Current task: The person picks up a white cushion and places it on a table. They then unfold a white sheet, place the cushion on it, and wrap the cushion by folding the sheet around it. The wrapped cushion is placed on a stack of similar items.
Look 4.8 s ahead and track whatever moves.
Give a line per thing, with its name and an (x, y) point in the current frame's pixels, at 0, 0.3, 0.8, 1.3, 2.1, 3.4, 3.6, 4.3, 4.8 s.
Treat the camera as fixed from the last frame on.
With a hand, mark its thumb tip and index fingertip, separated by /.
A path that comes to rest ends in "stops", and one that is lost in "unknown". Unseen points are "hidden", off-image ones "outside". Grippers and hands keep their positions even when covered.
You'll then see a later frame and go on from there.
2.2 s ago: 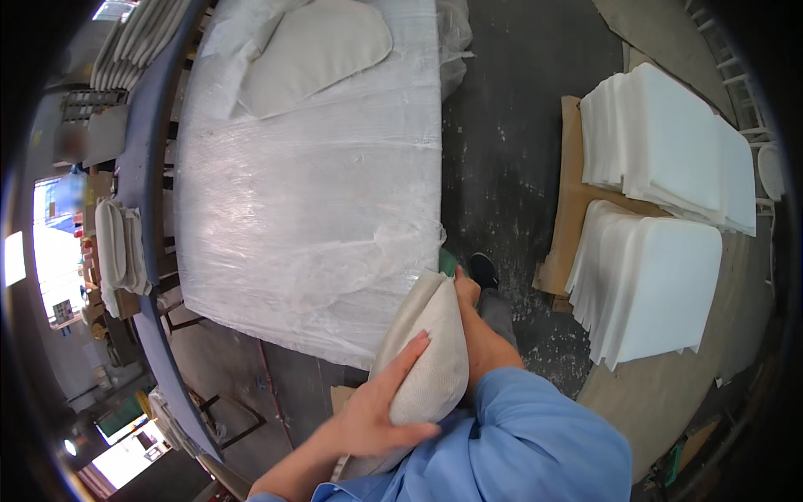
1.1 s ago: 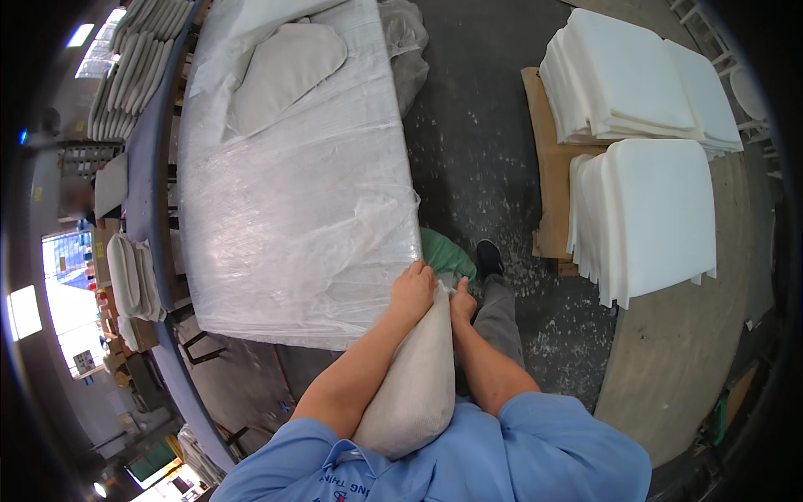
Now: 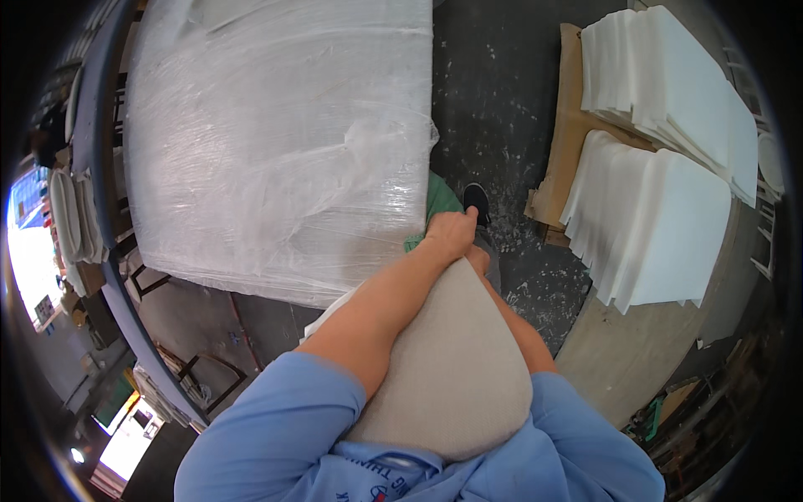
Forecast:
beige fabric-covered seat cushion: (445, 370) (420, 350) (374, 316) (366, 367) (383, 297) (376, 234) (365, 235) (373, 258) (381, 270)
left hand: (464, 234)/(466, 220) (464, 210)/(464, 198) (294, 358)/(287, 334) (306, 371)/(316, 350) (335, 342)/(344, 322) (391, 278)/(382, 268) (389, 284)/(383, 276) (393, 306)/(390, 299) (391, 306)/(391, 290)
right hand: (450, 245)/(454, 253) (442, 224)/(447, 230) (458, 207)/(461, 223) (520, 311)/(477, 316) (442, 30)/(420, 147) (354, 293)/(354, 284) (345, 302)/(344, 293) (358, 290)/(359, 278) (378, 296)/(371, 273)

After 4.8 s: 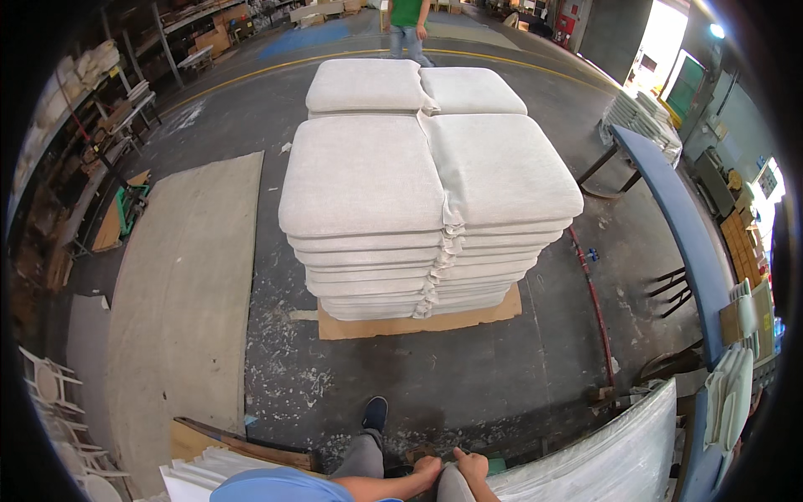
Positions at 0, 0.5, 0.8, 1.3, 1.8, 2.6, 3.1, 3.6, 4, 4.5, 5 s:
beige fabric-covered seat cushion: (453, 487) (447, 492) (441, 495) (436, 500) outside outside outside outside (533, 467) outside outside
left hand: (441, 457)/(443, 464) (455, 454)/(459, 465) (446, 461)/(448, 463) (438, 449)/(426, 457) (443, 449)/(436, 455) (459, 485)/(451, 498) (457, 475)/(458, 476) (509, 461)/(535, 445) (567, 475)/(642, 415) outside outside
right hand: (453, 449)/(461, 462) (460, 453)/(463, 457) (459, 453)/(463, 458) (461, 451)/(460, 454) (459, 449)/(458, 451) outside outside outside outside outside outside

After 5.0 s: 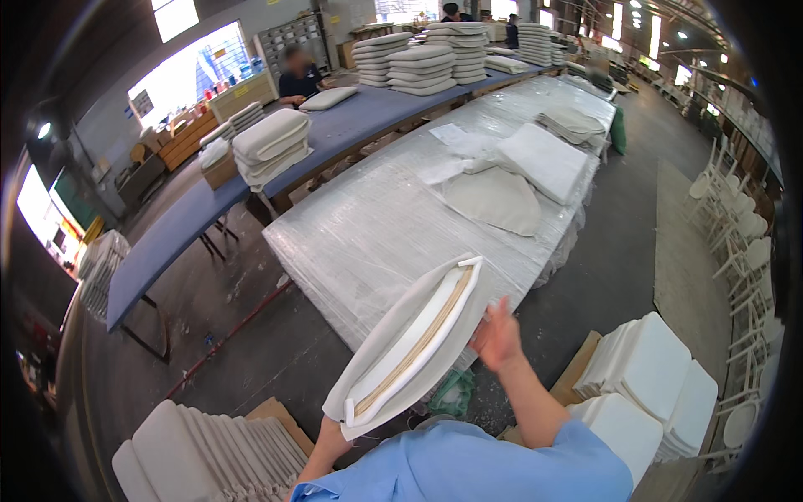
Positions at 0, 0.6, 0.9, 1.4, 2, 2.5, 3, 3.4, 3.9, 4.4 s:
beige fabric-covered seat cushion: (408, 345) (454, 340) (456, 351) (462, 380) (490, 366) (329, 328) (252, 301) (207, 283) (159, 327) (149, 471)
left hand: (376, 420)/(360, 387) (444, 361)/(450, 329) (460, 370)/(468, 341) (510, 421)/(524, 399) (384, 430)/(390, 420) (285, 398)/(285, 387) (217, 345)/(199, 327) (183, 323)/(173, 324) (149, 353)/(146, 362) (118, 409)/(124, 426)
right hand: (499, 298)/(471, 299) (465, 329)/(458, 337) (475, 344)/(468, 351) (518, 353)/(521, 344) (517, 339)/(511, 343) (307, 321)/(305, 300) (222, 264)/(219, 257) (177, 248)/(168, 249) (122, 302)/(116, 307) (63, 401)/(59, 407)

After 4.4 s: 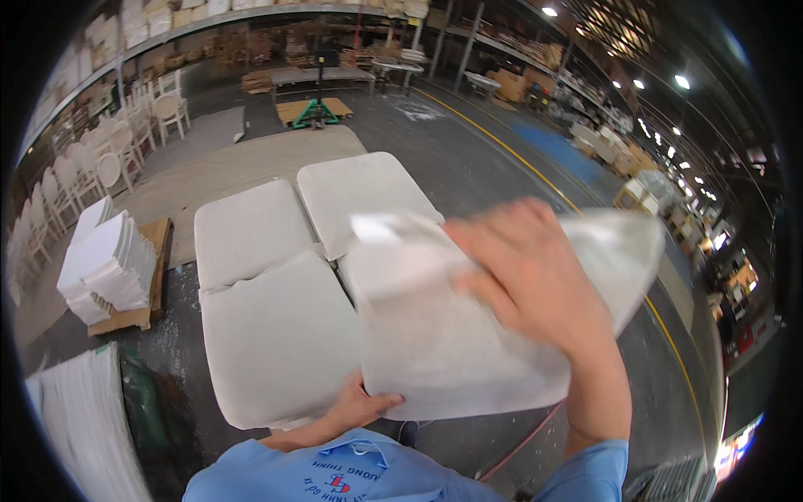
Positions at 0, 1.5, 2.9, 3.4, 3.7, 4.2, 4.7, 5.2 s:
beige fabric-covered seat cushion: (470, 320) (383, 298) (399, 193) (399, 193) hidden hidden hidden hidden
left hand: (401, 397)/(396, 368) (371, 319)/(357, 322) (174, 440)/(177, 433) (124, 361)/(130, 362) (108, 318)/(113, 320) (93, 287)/(98, 292) (109, 268)/(111, 279) (100, 266)/(108, 282)
right hand: (484, 286)/(474, 241) (485, 270)/(483, 273) (160, 408)/(159, 406) (115, 314)/(116, 315) (108, 285)/(109, 285) (106, 243)/(107, 244) (116, 220)/(119, 217) (107, 220)/(112, 218)

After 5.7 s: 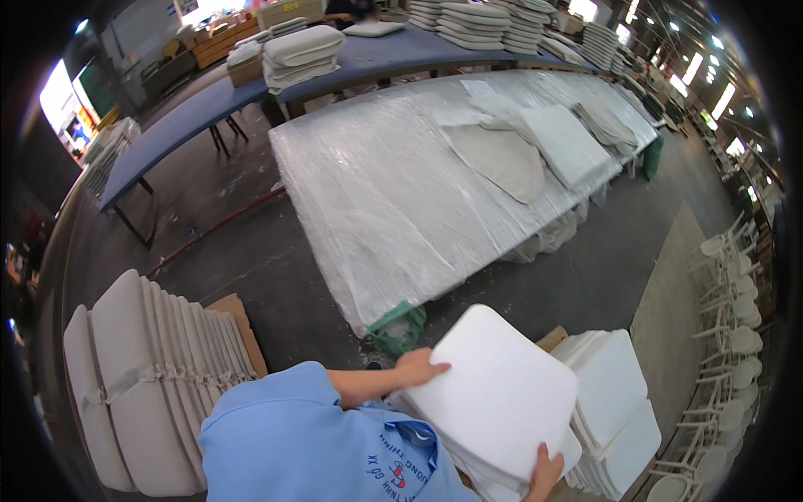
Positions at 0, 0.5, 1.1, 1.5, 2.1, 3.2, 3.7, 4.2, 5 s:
white foam seat cushion: (494, 392) (396, 257) (393, 253) (389, 253) (384, 256) (376, 263) stops
long strip of white batting: (467, 118) (467, 118) (467, 118) (467, 118) (467, 118) (480, 130) (471, 140) (480, 134) (480, 134)
small piece of white batting: hidden hidden hidden hidden hidden (453, 139) (439, 149) (417, 156) (425, 232)
left hand: (450, 367)/(430, 360) (342, 294)/(328, 284) (399, 294)/(392, 269) (440, 278)/(421, 257) (435, 271)/(419, 265) (470, 140)/(470, 153) (454, 145)/(452, 154) (438, 161)/(430, 165) (417, 244)/(415, 243)
right hand: (542, 442)/(549, 445) (477, 281)/(488, 273) (500, 344)/(497, 347) (543, 329)/(544, 337) (475, 166)/(469, 170) (473, 141)/(470, 145) (464, 144)/(464, 153) (483, 147)/(477, 157) (439, 229)/(434, 229)

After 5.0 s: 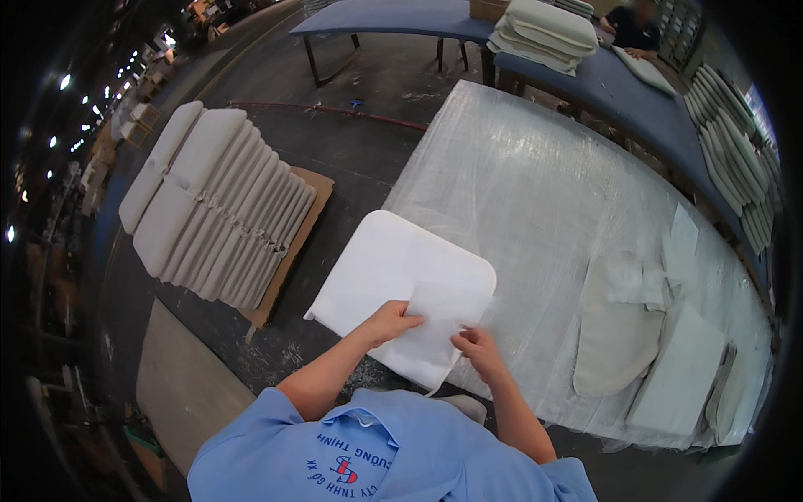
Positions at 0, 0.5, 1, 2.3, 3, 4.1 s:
small piece of white batting: (445, 319) (401, 332) (406, 338) (415, 369) (420, 389) (385, 341)
left hand: (422, 321)/(428, 316) (405, 316)/(401, 315) (411, 311)/(408, 312) (424, 368)/(417, 364) (419, 370)/(423, 360) (389, 330)/(388, 325)
right hand: (458, 332)/(463, 324) (414, 312)/(421, 299) (418, 307)/(423, 305) (444, 340)/(448, 332) (434, 390)/(434, 378) (396, 330)/(400, 326)

